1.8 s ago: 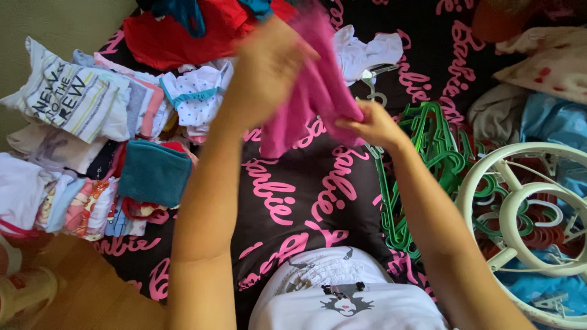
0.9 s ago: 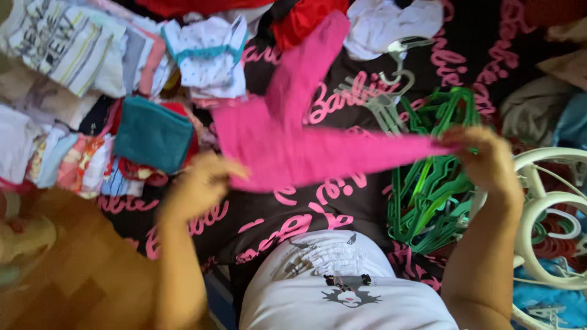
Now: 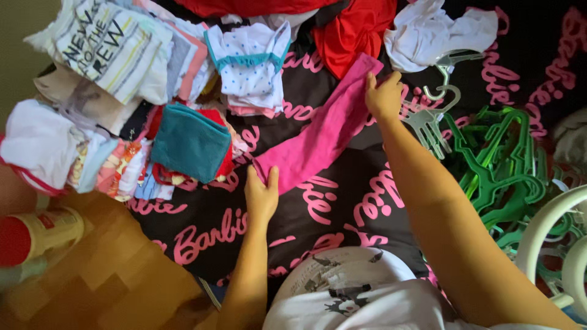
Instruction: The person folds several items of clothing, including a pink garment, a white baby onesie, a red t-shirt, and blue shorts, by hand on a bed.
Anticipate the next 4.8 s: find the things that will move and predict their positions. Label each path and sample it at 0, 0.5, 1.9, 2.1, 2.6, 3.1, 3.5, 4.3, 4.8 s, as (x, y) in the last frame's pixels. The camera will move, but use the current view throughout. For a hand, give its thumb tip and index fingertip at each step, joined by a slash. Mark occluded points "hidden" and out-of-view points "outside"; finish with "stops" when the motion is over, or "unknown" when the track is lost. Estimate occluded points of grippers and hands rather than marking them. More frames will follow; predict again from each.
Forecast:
pink baby pants: (323, 133) (332, 131) (353, 193) (350, 192) (351, 190) (348, 200) (418, 191) (410, 172) (252, 44)
left hand: (274, 167)/(261, 163) (289, 178)/(275, 179) (266, 171)/(259, 168) (267, 170)/(261, 169) (273, 169)/(257, 167) (282, 180)/(275, 158) (447, 199)/(448, 165) (393, 174)/(386, 147) (250, 60)/(231, 43)
right hand: (366, 76)/(387, 75) (378, 83)/(391, 74) (447, 192)/(456, 190) (437, 185)/(453, 181) (447, 174)/(461, 167) (337, 201)/(342, 175) (493, 199)/(468, 175) (428, 145)/(449, 116) (266, 74)/(277, 37)

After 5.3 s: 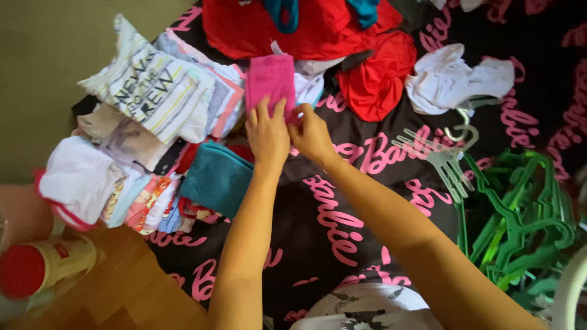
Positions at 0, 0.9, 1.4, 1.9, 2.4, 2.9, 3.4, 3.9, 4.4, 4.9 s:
pink baby pants: (271, 84) (263, 103) stops
white baby onesie: (453, 79) (432, 68) (431, 136) (470, 143) (411, 161) (392, 169) (435, 214) (427, 208) (443, 219) (428, 220)
clear plastic hanger: (465, 107) (429, 126) (437, 149) (447, 176) (460, 210) (438, 219) (517, 203) (539, 199) (500, 235) (579, 236)
left hand: (279, 118)/(277, 99) (397, 163)/(379, 122) (416, 134)/(404, 135) (422, 120)/(433, 125) (400, 120)/(408, 107) (367, 133)/(371, 131) (419, 218)/(421, 216) (449, 271)/(459, 260) (455, 225)/(448, 215) (453, 268)/(448, 258)
right hand: (292, 123)/(297, 108) (454, 92)/(449, 82) (482, 143)/(501, 111) (490, 194)/(497, 180) (449, 205)/(453, 181) (446, 217)/(444, 208) (571, 200)/(550, 193) outside (522, 261)/(527, 244) outside

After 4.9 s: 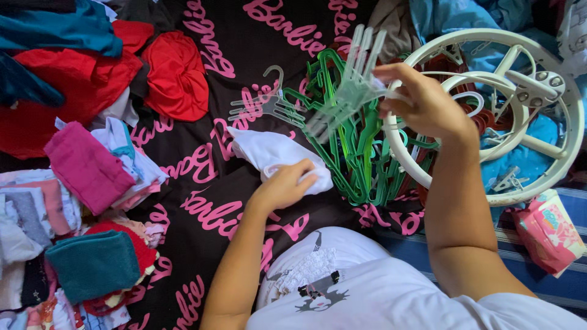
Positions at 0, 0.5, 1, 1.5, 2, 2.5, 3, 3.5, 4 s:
white baby onesie: (278, 156) (273, 154) (256, 159) (267, 157) (235, 136) (207, 164) (214, 181) (189, 183) (222, 150)
clear plastic hanger: (353, 92) (347, 132) (332, 159) stops
clear plastic hanger: (270, 105) (270, 105) (253, 100) (307, 98) (296, 150) stops
left hand: (316, 177)/(313, 171) (296, 163)/(295, 159) (252, 174)/(253, 174) (267, 168)/(271, 165) (252, 173)/(247, 147) (188, 177)/(191, 163) (193, 189)/(200, 177) (161, 206)/(177, 166) (206, 199)/(199, 184)
right hand: (386, 105)/(377, 80) (365, 117)/(364, 107) (258, 107)/(250, 84) (310, 122)/(331, 96) (258, 154)/(263, 142) (199, 165)/(184, 139) (213, 163)/(194, 164) (214, 167)/(204, 160) (235, 113)/(220, 125)

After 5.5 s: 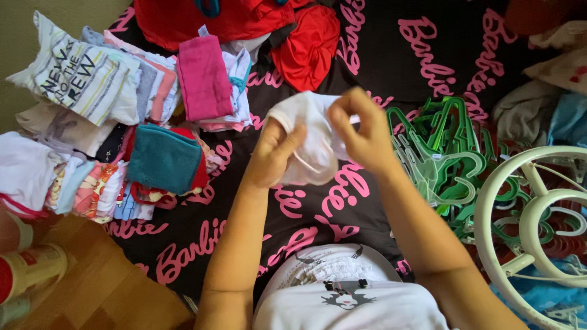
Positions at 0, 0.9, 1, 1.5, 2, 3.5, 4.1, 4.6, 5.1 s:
white baby onesie: (312, 136) (309, 146) (316, 147) (333, 125) (323, 136) (301, 132) (298, 135) (300, 131) (320, 116)
left hand: (305, 131)/(309, 111) (287, 130)/(306, 116) (291, 129)/(313, 118) (331, 166)/(324, 154) (308, 177)/(310, 163) (263, 141)/(250, 125) (260, 157)/(265, 130) (246, 138)/(249, 120) (257, 113)/(245, 80)
right hand: (328, 111)/(332, 112) (332, 137)/(329, 133) (341, 129)/(337, 128) (351, 98)/(362, 97) (285, 63)/(294, 48) (289, 149)/(298, 147) (322, 131)/(337, 121) (348, 112)/(343, 96) (369, 110)/(376, 80)

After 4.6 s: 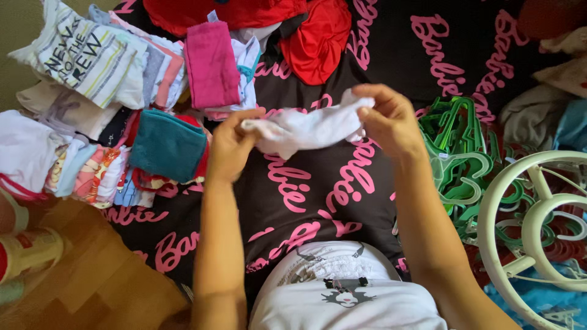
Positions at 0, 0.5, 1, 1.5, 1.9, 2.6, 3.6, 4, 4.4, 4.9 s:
white baby onesie: (310, 126) (333, 113) (300, 154) (336, 147) (338, 142) (333, 143) stops
left hand: (254, 131)/(258, 113) (269, 106)/(260, 72) (238, 112)/(233, 83) (354, 182)/(353, 170) (365, 177)/(374, 169) (362, 182)/(372, 172) (363, 173)/(364, 167) (367, 178)/(360, 173) (366, 177)/(359, 169) (360, 176)/(360, 164)
right hand: (361, 110)/(356, 93) (384, 109)/(393, 78) (382, 139)/(388, 135) (391, 176)/(399, 166) (394, 186)/(399, 175) (387, 181)/(382, 177) (373, 173)/(378, 171) (372, 174)/(374, 172) (373, 178)/(376, 175) (372, 169)/(374, 169)

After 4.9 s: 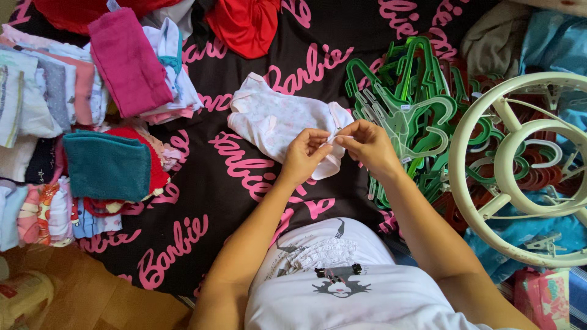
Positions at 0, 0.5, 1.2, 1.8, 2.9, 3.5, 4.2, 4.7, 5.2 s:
white baby onesie: (288, 121) (289, 122) (290, 124) (289, 123) (289, 123) (282, 138) (250, 165) (269, 155) (265, 152)
left hand: (330, 148)/(327, 135) (332, 151)/(330, 139) (330, 152)/(332, 134) (331, 152)/(333, 135) (225, 125)/(220, 120) (225, 176)/(231, 161) (116, 119)/(104, 107) (245, 156)/(234, 135) (229, 220)/(217, 183)
right hand: (337, 139)/(341, 138) (342, 141)/(352, 136) (343, 134)/(343, 134) (344, 135)/(346, 133) (259, 151)/(239, 137) (274, 176)/(261, 158) (352, 132)/(351, 114) (284, 163)/(281, 139) (325, 155)/(325, 137)

